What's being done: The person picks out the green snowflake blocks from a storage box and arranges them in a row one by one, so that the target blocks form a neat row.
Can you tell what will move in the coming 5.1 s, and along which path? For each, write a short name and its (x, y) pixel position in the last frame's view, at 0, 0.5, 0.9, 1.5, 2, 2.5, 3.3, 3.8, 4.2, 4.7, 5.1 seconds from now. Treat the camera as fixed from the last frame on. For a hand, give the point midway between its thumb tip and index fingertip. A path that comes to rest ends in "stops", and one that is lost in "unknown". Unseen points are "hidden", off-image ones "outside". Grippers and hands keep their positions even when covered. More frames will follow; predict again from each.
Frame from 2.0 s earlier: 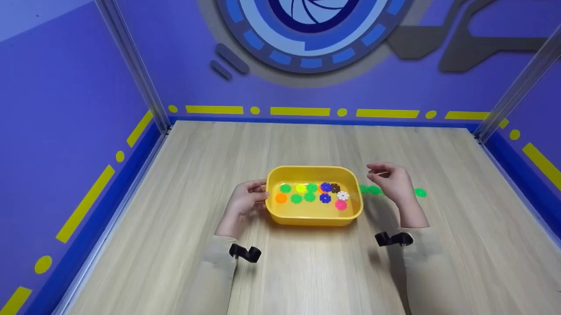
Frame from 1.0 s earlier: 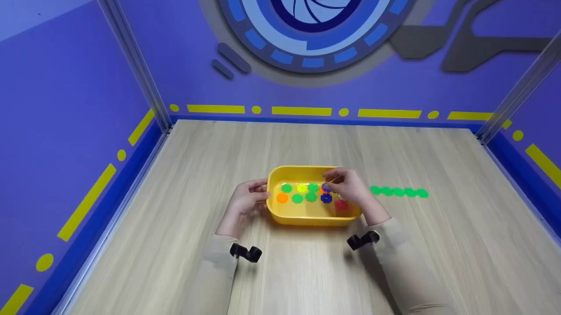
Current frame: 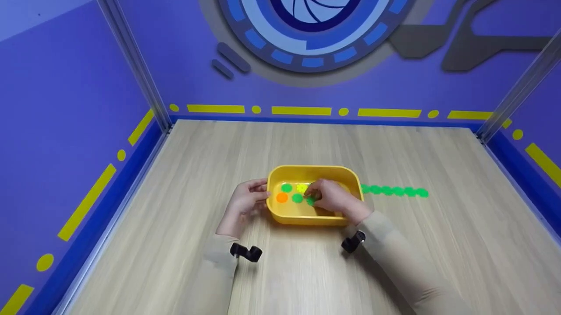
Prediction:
green snowflake block: (311, 200) (313, 200) (317, 200) (338, 191) (357, 188) (379, 184) (412, 183) (430, 184) (437, 188) (434, 190) (432, 190)
right hand: (313, 203) (314, 205) (319, 203) (340, 194) (359, 190) (380, 186) (414, 184) (431, 186) (440, 190) stops

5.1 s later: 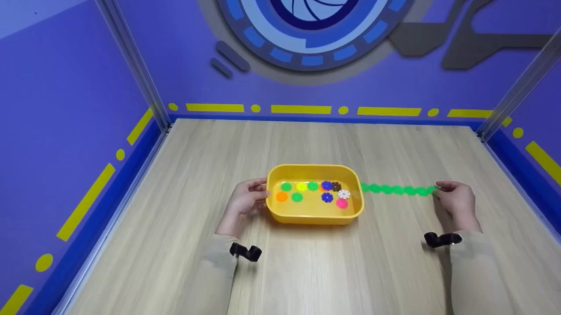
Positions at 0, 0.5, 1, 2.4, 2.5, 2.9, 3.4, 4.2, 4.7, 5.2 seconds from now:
right hand: (437, 190) (434, 185) (419, 175) (375, 170) (371, 171) (357, 173) (339, 178) (318, 189) (316, 194) (315, 198)

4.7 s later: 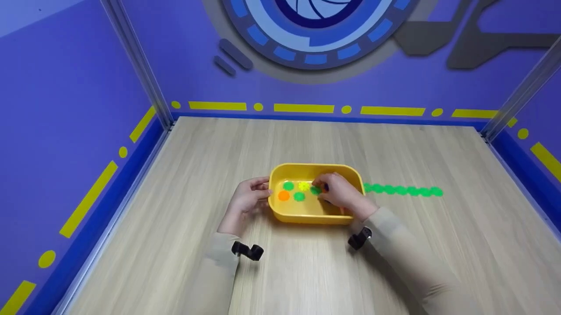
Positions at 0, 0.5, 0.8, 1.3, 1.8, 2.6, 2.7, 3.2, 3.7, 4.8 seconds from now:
green snowflake block: (316, 190) (317, 196) (317, 197) (318, 198) (320, 199) (329, 191) (330, 191) (338, 187) (349, 184) (393, 181)
right hand: (318, 194) (317, 198) (318, 200) (320, 200) (323, 199) (333, 192) (334, 191) (343, 189) (354, 185) (398, 181)

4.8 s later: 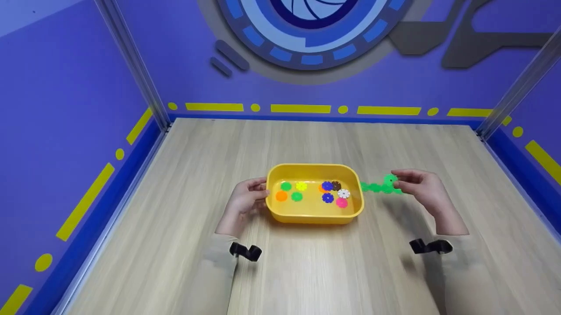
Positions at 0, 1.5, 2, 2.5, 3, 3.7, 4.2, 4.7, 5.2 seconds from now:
green snowflake block: (390, 180) (447, 186) (446, 189) stops
right hand: (395, 180) (449, 187) (453, 191) (455, 188) (456, 189) (439, 180) (425, 171) (403, 167) (376, 169)

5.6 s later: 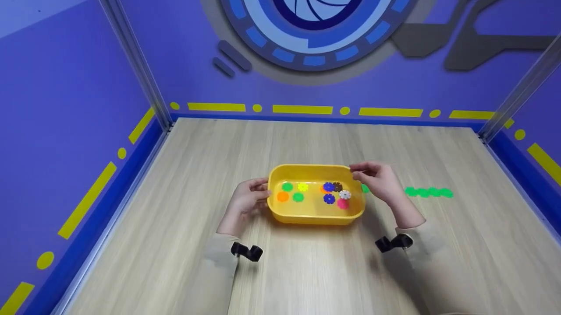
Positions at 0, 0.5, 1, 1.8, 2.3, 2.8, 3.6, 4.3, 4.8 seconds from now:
green snowflake block: (298, 198) (298, 198) (298, 198) (298, 198) (303, 201) (306, 202) (311, 201) (323, 196) (340, 190)
right hand: (355, 173) (330, 180) (313, 187) (301, 201) (303, 205) (307, 206) (311, 204) (326, 199) (343, 193)

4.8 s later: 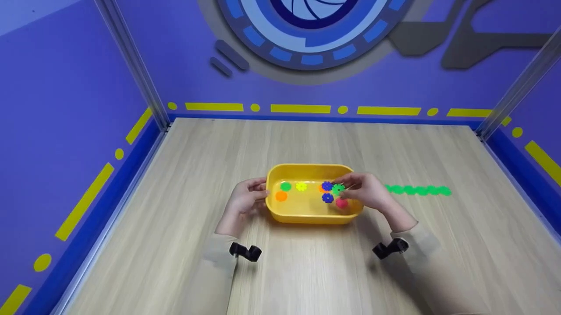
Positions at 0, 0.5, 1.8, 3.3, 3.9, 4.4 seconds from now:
green snowflake block: (338, 189) (363, 184) (418, 181) (456, 188) (456, 189) (452, 190)
right hand: (341, 192) (365, 186) (422, 181) (463, 190) (466, 188) (454, 180)

